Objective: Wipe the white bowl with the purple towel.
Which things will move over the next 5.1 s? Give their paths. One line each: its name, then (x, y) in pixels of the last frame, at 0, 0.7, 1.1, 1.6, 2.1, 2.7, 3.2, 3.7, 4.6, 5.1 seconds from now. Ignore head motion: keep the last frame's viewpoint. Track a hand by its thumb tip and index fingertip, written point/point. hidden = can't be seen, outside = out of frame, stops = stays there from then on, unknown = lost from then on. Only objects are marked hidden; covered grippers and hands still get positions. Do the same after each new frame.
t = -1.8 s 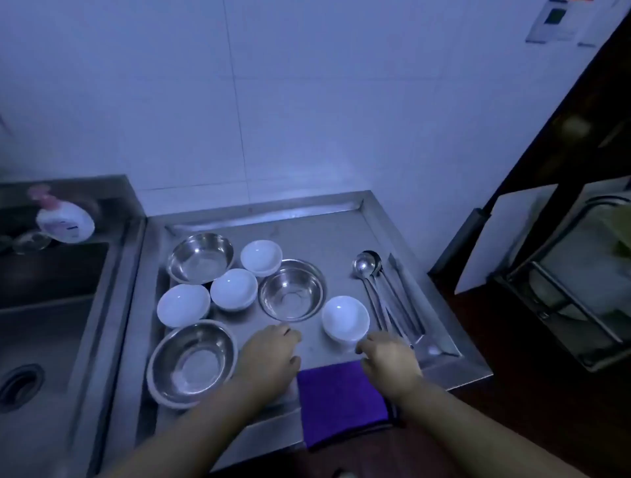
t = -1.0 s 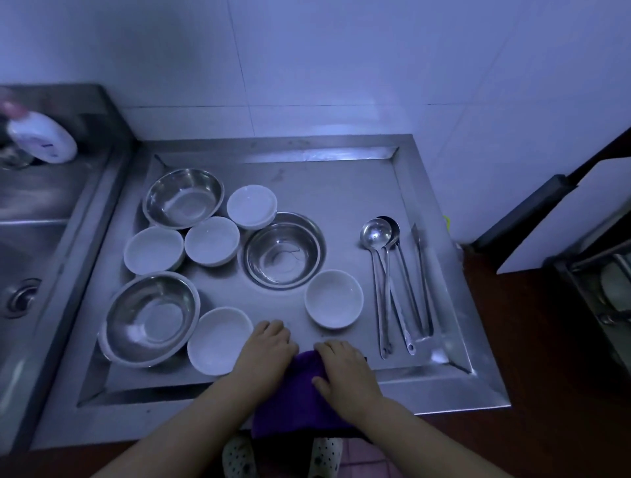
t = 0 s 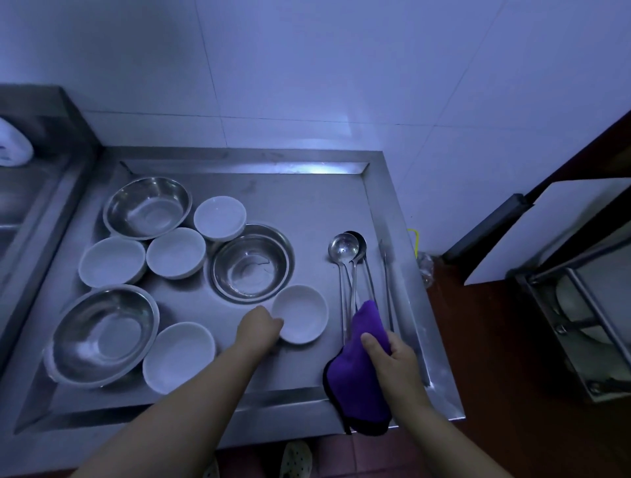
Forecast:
purple towel: (359, 373) (293, 362) (158, 283) (3, 232) (22, 196) (115, 157) (28, 125) outside outside outside
white bowl: (300, 314) (227, 269) (147, 198) (68, 169) (121, 155) (124, 132) (45, 120) outside outside outside
left hand: (276, 320)/(269, 328) (182, 287)/(202, 265) (72, 219)/(90, 166) outside/(2, 157) (33, 118)/(58, 152) (41, 87)/(48, 137) outside outside outside outside
right hand: (362, 337)/(360, 348) (299, 317)/(302, 330) (201, 234)/(200, 247) (71, 195)/(72, 188) (10, 244)/outside (132, 206)/(101, 190) (62, 166)/(41, 168) outside outside outside

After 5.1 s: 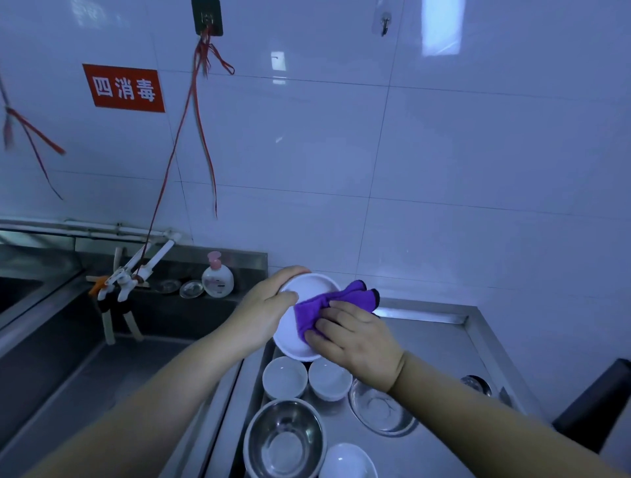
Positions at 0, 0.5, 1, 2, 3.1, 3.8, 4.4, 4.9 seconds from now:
purple towel: (333, 306) (337, 316) (336, 309) (350, 328) (400, 354) (394, 342) (399, 338) (396, 334)
white bowl: (307, 314) (316, 312) (320, 300) (328, 292) (363, 309) (384, 302) (379, 292) (369, 280)
left hand: (294, 300)/(315, 276) (311, 289)/(326, 273) (302, 290)/(318, 264) (331, 319)/(340, 306) (346, 293)/(342, 284) (389, 309)/(381, 320) (381, 282)/(392, 279) (355, 263)/(372, 259)
right hand: (327, 323)/(313, 322) (326, 333)/(312, 328) (330, 334)/(311, 322) (352, 325)/(358, 294) (397, 311)/(382, 270) (408, 274)/(401, 256) (406, 276)/(395, 251) (396, 291)/(384, 273)

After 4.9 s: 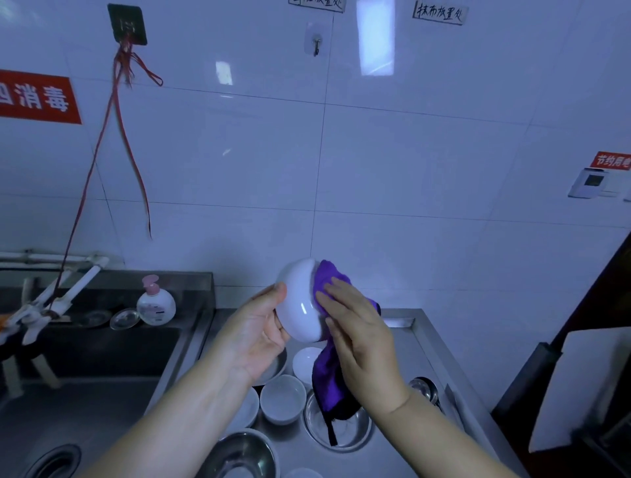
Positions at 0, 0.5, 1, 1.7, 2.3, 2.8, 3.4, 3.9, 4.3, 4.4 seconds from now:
purple towel: (331, 355) (338, 343) (336, 303) (336, 362) (304, 369) (401, 417) (431, 412) (420, 402) (415, 403) (411, 401)
white bowl: (303, 301) (308, 296) (308, 293) (309, 316) (291, 333) (321, 346) (365, 377) (374, 361) stops
left hand: (288, 284)/(306, 278) (288, 280)/(299, 281) (291, 287)/(308, 285) (290, 318)/(300, 312) (278, 333)/(289, 331) (314, 347)/(315, 349) (374, 377)/(372, 381) (362, 389)/(371, 379) (364, 376)/(363, 361) (337, 362)/(337, 351)
right hand: (330, 311)/(319, 292) (347, 293)/(334, 276) (328, 319)/(317, 296) (348, 291)/(333, 271) (313, 305)/(295, 288) (404, 363)/(397, 346) (429, 378)/(425, 364) (418, 377)/(413, 366) (410, 378)/(405, 367) (405, 378)/(402, 365)

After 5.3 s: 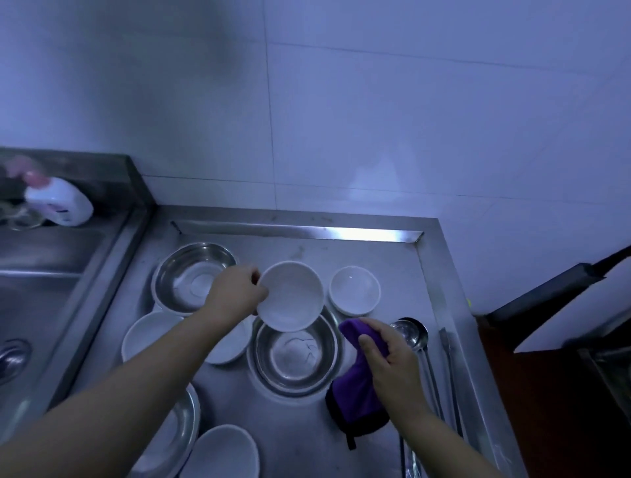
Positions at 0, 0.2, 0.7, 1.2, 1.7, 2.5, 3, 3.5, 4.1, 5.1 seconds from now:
purple towel: (357, 384) (346, 390) (263, 409) (191, 425) (158, 246) (248, 269) (223, 258) (216, 282) (132, 310) (131, 317)
white bowl: (290, 296) (288, 288) (257, 289) (162, 279) (163, 202) (247, 191) (187, 161) (190, 264) (131, 200) (123, 244)
left hand: (257, 289)/(256, 292) (250, 290)/(248, 284) (169, 296)/(151, 291) outside/(5, 261) outside/(60, 204) (154, 158)/(152, 207) (39, 195)/(79, 134) (38, 219)/(108, 149) outside outside
right hand: (360, 338)/(356, 321) (355, 339)/(350, 323) (282, 332)/(295, 291) (210, 319)/(239, 276) (92, 279)/(137, 251) (193, 289)/(170, 251) (185, 269)/(136, 231) (209, 313)/(136, 317) (97, 324)/outside (118, 344)/(22, 333)

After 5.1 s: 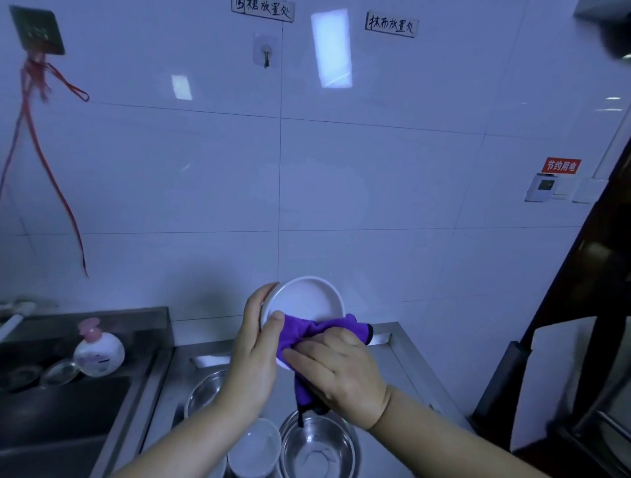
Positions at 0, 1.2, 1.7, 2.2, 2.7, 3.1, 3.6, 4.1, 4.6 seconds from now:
purple towel: (314, 335) (322, 335) (320, 354) (338, 335) (332, 403) (318, 385) (356, 401) (369, 415) (355, 371)
white bowl: (303, 315) (302, 348) (300, 356) (302, 389) (288, 336) (303, 328) (304, 363) (319, 365) (325, 345)
left hand: (279, 313)/(285, 284) (286, 338)/(299, 308) (287, 335)/(306, 315) (288, 363)/(316, 346) (258, 322)/(274, 312) (315, 362)/(319, 342) (299, 371)/(309, 364) (325, 341)/(326, 357) (332, 331)/(334, 336)
right hand: (302, 352)/(287, 343) (316, 382)/(288, 344) (317, 392)/(293, 387) (329, 378)/(298, 359) (347, 391)/(320, 373) (333, 371)/(320, 340) (344, 368)/(308, 324) (351, 379)/(332, 351) (335, 342)/(333, 298)

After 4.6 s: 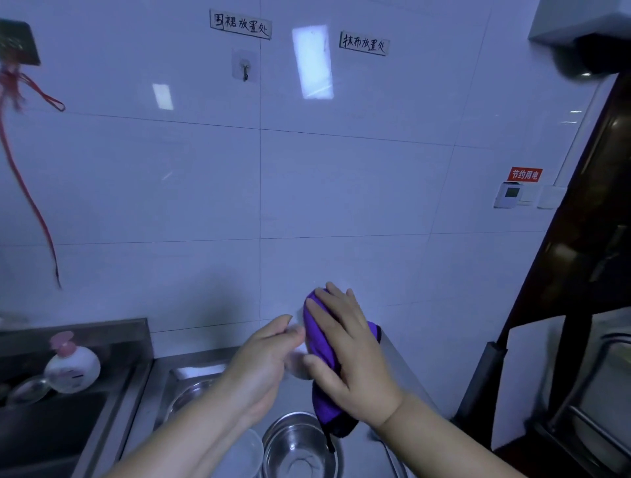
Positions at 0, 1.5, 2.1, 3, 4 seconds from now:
purple towel: (327, 370) (347, 365) (314, 364) (324, 383) (304, 445)
white bowl: (301, 347) (292, 318) (289, 313) (304, 323) (279, 397)
left hand: (307, 333)/(310, 337) (269, 304)/(285, 302) (294, 314)/(292, 316) (277, 315)/(295, 307) (262, 399)/(257, 410)
right hand: (309, 342)/(308, 300) (333, 326)/(321, 317) (298, 321)/(300, 290) (349, 331)/(336, 299) (324, 356)/(300, 351)

